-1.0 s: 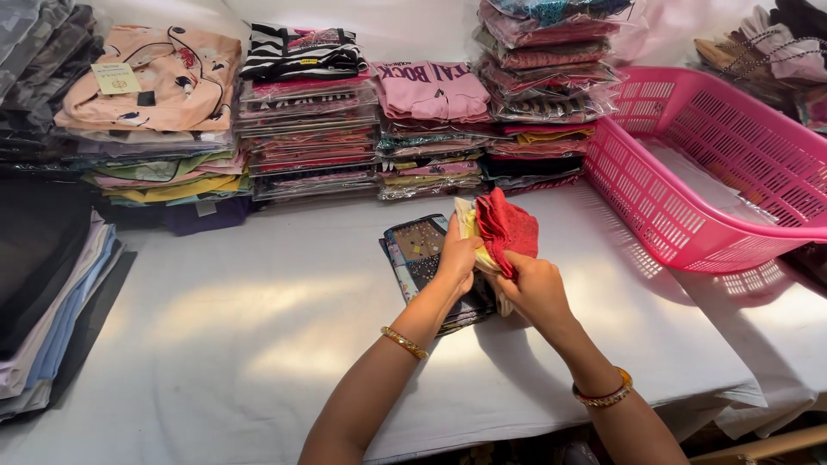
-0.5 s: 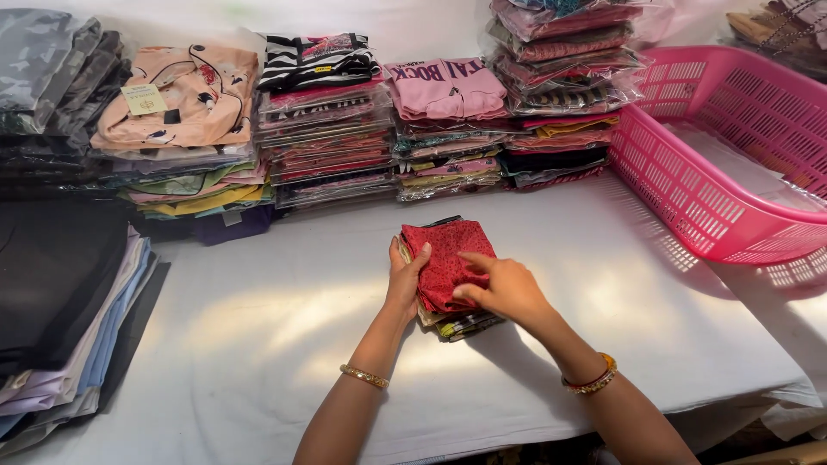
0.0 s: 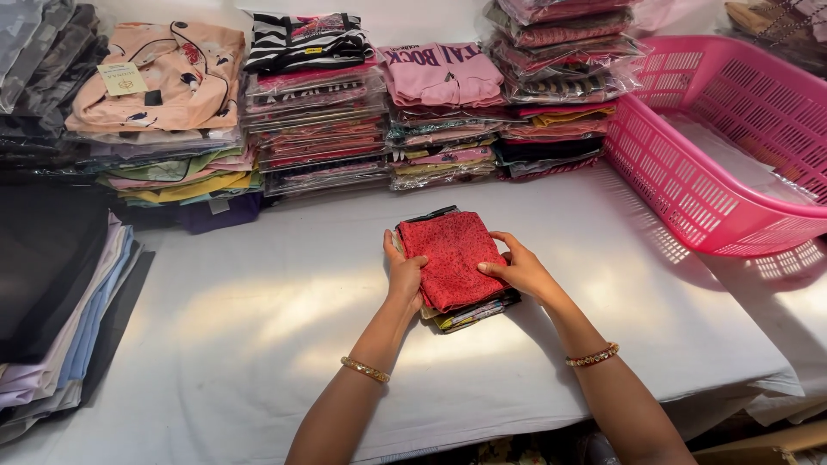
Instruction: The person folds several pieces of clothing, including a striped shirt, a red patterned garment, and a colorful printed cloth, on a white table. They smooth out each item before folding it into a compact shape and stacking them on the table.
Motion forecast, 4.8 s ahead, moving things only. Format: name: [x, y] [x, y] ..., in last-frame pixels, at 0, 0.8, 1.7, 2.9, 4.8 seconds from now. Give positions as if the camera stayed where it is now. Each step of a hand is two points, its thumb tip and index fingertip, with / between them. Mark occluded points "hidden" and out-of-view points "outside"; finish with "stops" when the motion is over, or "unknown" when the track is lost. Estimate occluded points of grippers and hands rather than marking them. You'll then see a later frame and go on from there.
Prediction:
red-topped bundle of folded cloths: [451, 258] [455, 261] [557, 224] [613, 212] [621, 183]
stack of dark printed folded cloths: [468, 313] [464, 315] [568, 282] [599, 255] [628, 224]
left hand: [424, 257]/[389, 231] [412, 258]/[372, 234] [511, 260]/[473, 225] [530, 268]/[510, 226] [383, 257]/[382, 243]
right hand: [480, 266]/[491, 232] [475, 273]/[489, 232] [572, 241]/[564, 199] [562, 227]/[581, 195] unknown

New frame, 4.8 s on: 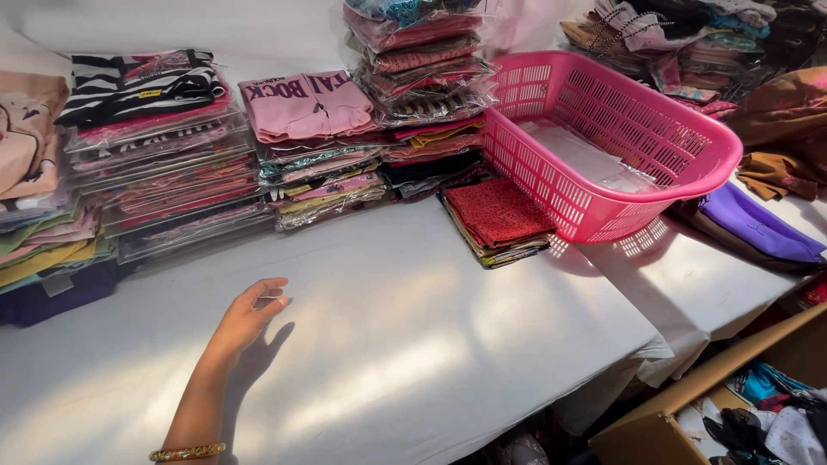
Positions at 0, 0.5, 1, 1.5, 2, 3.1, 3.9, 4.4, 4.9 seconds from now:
pink floral printed garment: hidden hidden [750, 182] [314, 308] [357, 281] [345, 260] [336, 267] [315, 272] [311, 266]
left hand: [286, 298]/[284, 283] [284, 310]/[286, 295] [285, 295]/[287, 280] [257, 269]/[257, 257] [295, 273]/[292, 261] [323, 309]/[332, 286] [252, 291]/[251, 290] [178, 286]/[167, 254] [229, 324]/[233, 303]

